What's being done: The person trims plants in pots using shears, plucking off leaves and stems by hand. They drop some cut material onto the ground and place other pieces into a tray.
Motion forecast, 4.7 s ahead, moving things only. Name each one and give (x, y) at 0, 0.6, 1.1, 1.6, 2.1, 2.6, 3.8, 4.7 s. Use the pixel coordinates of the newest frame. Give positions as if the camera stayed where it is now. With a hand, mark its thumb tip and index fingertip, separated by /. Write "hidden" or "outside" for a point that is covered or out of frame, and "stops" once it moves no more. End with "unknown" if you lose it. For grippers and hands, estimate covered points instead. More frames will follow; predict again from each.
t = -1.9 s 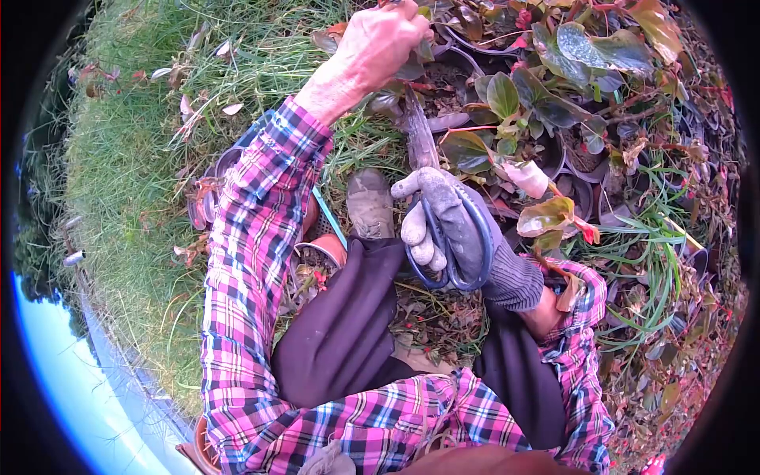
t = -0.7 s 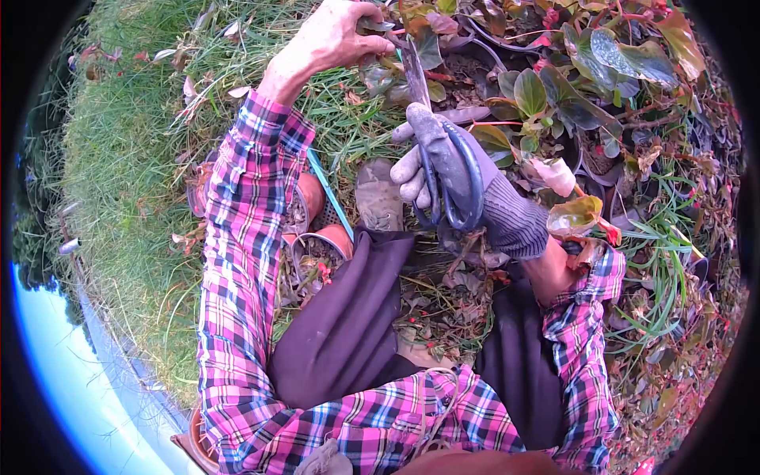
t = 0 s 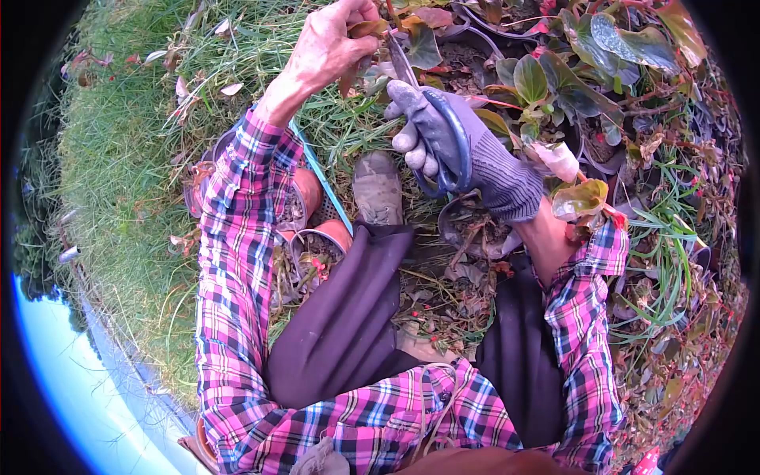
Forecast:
blue-handled garden shears: (422, 104) (445, 140) (438, 136) (448, 145) (415, 212) (419, 223) (440, 262) (638, 170)
bunch of green and brown begonia leaves: (367, 30) (396, 27) (374, 38) (337, 49) (351, 65) (366, 69) hidden hidden
left hand: (373, 44)/(369, 26) (442, 59)/(403, 44) (391, 44)/(382, 29) (334, 54)/(336, 56) (358, 67)/(357, 51) (388, 92)/(381, 70) (208, 17)/(164, 19) (482, 4)/outside
right hand: (399, 85)/(392, 120) (435, 113)/(412, 142) (445, 103)/(396, 130) (457, 122)/(418, 148) (408, 210)/(393, 227) (403, 221)/(394, 236) (421, 284)/(428, 271) (641, 173)/(606, 176)

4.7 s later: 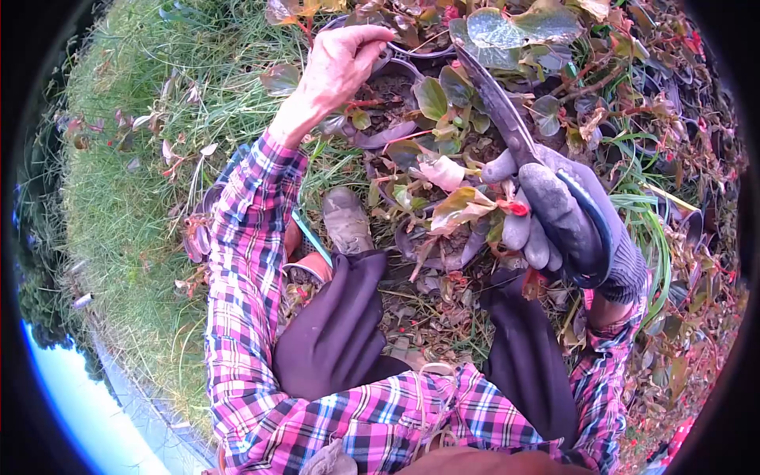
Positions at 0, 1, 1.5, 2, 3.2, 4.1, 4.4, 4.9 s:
blue-handled garden shears: (531, 164) (459, 97) (409, 71) (408, 60) (409, 77) (390, 68) (395, 75) (385, 92)
left hand: (382, 45)/(389, 33) (370, 7)/outside (369, 8)/(357, 15) (368, 6)/(366, 9) (332, 22)/(336, 15) (341, 15)/(344, 16) (311, 34)/(313, 25) (285, 9)/(294, 6)
right hand: (525, 167)/(501, 180) (450, 67)/(425, 108) (389, 86)/(381, 81) (404, 27)/(376, 66) (402, 43)/(383, 82) (380, 31)/(359, 73) (375, 36)/(364, 89) (363, 55)/(366, 99)

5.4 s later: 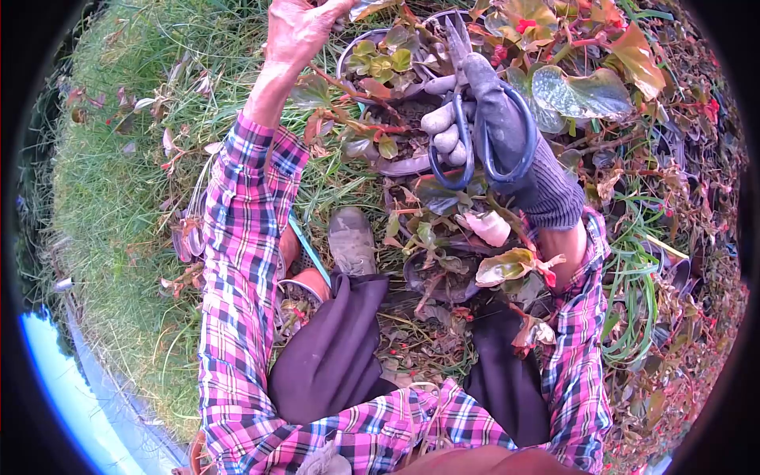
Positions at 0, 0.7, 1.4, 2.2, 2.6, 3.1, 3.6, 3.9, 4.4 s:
blue-handled garden shears: (469, 97) (537, 118) (547, 116) (543, 120) (545, 116) (540, 114) (520, 121) (524, 125) (527, 141)
wilted pinkish-brown leaf: hidden hidden hidden (424, 41) (423, 79) (419, 166) hidden hidden hidden
left hand: outside (449, 16)/(441, 10) (445, 31)/(440, 21) (419, 53)/(419, 48) (428, 23)/(423, 23) (424, 171)/(438, 155) (330, 21)/(324, 20) (380, 35)/(377, 32) (209, 44)/(160, 49)
right hand: (473, 53)/(433, 91) (563, 94)/(504, 98) (564, 95)/(511, 100) (557, 100)/(508, 103) (556, 91)/(509, 101) (555, 97)/(508, 100) (533, 103)/(487, 110) (529, 110)/(486, 118) (524, 124)/(490, 129)

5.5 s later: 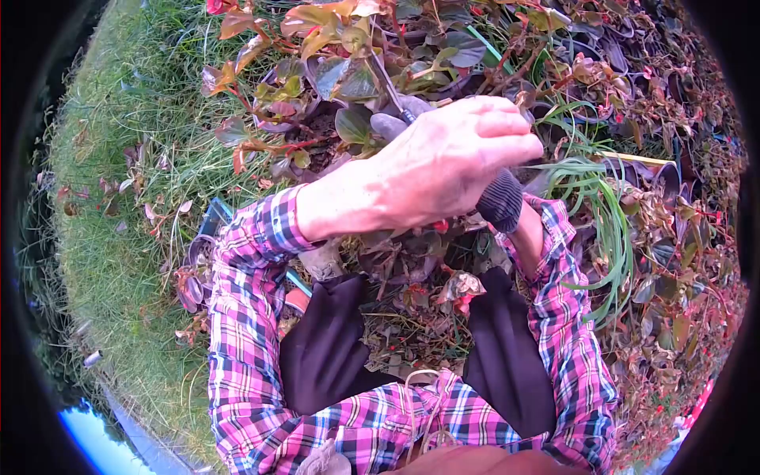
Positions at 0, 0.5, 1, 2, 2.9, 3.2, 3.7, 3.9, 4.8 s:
blue-handled garden shears: (401, 107) (441, 109) (423, 91) (387, 137) (400, 137) (396, 133) (441, 99) (450, 106) (403, 134)
left hand: (496, 161)/(541, 152) (392, 9)/outside (391, 13)/(385, 10) (362, 37)/(358, 39) (349, 44)/(345, 40) (331, 4)/outside (299, 85)/(296, 64) (355, 49)/(351, 34) (308, 77)/(322, 44)
right hand: (399, 119)/(391, 108) (438, 83)/(408, 112) (425, 52)/(383, 89) (364, 143)/(386, 137) (369, 135)/(377, 149) (372, 129)/(388, 133) (431, 80)/(422, 102) (440, 88)/(426, 105) (383, 139)/(394, 112)

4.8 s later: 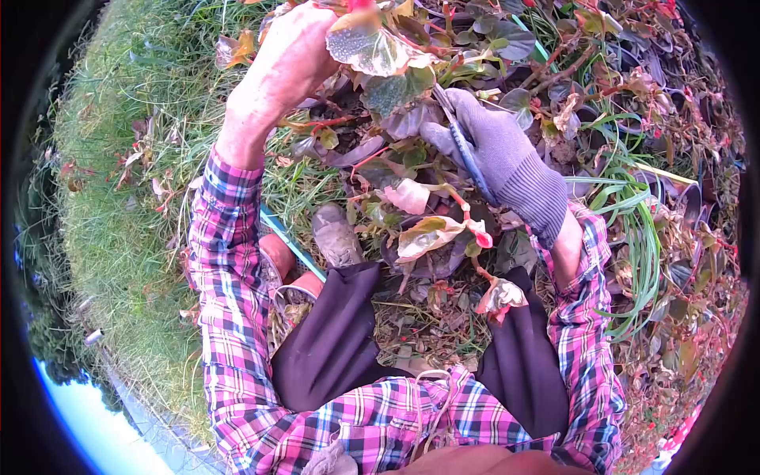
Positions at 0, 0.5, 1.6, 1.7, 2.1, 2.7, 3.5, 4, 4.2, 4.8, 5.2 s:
blue-handled garden shears: (455, 128) (439, 128) (430, 126) (430, 122) (427, 119) (429, 120) (432, 119) (436, 124) (428, 122) (431, 123) (436, 122)
green begonia leaf cutting: hidden hidden (357, 11) (331, 4) hidden hidden hidden hidden hidden hidden hidden
left hand: (353, 53)/(372, 18) (139, 119)/(118, 103) (340, 7)/outside outside outside outside (478, 23)/(475, 16) outside (541, 60)/(540, 64) (526, 43)/(515, 38) (108, 55)/(101, 14)
right hand: (434, 131)/(445, 103) (429, 141)/(448, 107) (432, 144)/(449, 116) (430, 143)/(447, 113) (426, 142)/(446, 108) (431, 143)/(450, 112) (439, 144)/(451, 120) (444, 150)/(454, 116) (438, 148)/(450, 125) (435, 151)/(450, 123) (431, 152)/(453, 129)

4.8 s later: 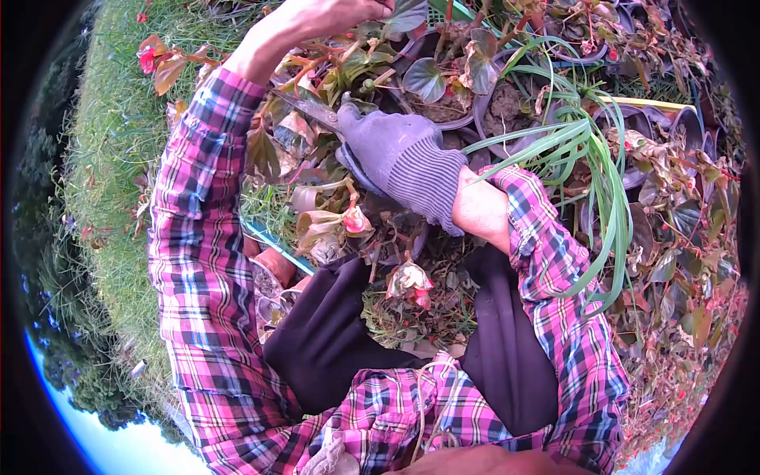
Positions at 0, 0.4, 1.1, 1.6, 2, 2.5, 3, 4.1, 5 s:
blue-handled garden shears: (336, 126) (339, 124) (451, 107) (441, 103) (443, 153) (538, 106) (472, 129) (511, 121) (472, 153)
leafy begonia stem cutting: hidden hidden (439, 16) (414, 14) (73, 149) hidden hidden hidden hidden
left hand: (388, 14)/(382, 14) (88, 149)/(70, 122) (442, 2)/(431, 5) (415, 3)/(399, 7) (88, 144)/(71, 146) outside outside outside (390, 45)/(399, 26)
right hand: (344, 150)/(359, 118) (338, 153)/(361, 124) (467, 74)/(418, 101) (452, 77)/(414, 104) (445, 146)/(414, 153) (561, 82)/(502, 82) (493, 89)/(429, 124) (533, 99)/(478, 101) (493, 118)/(437, 138)

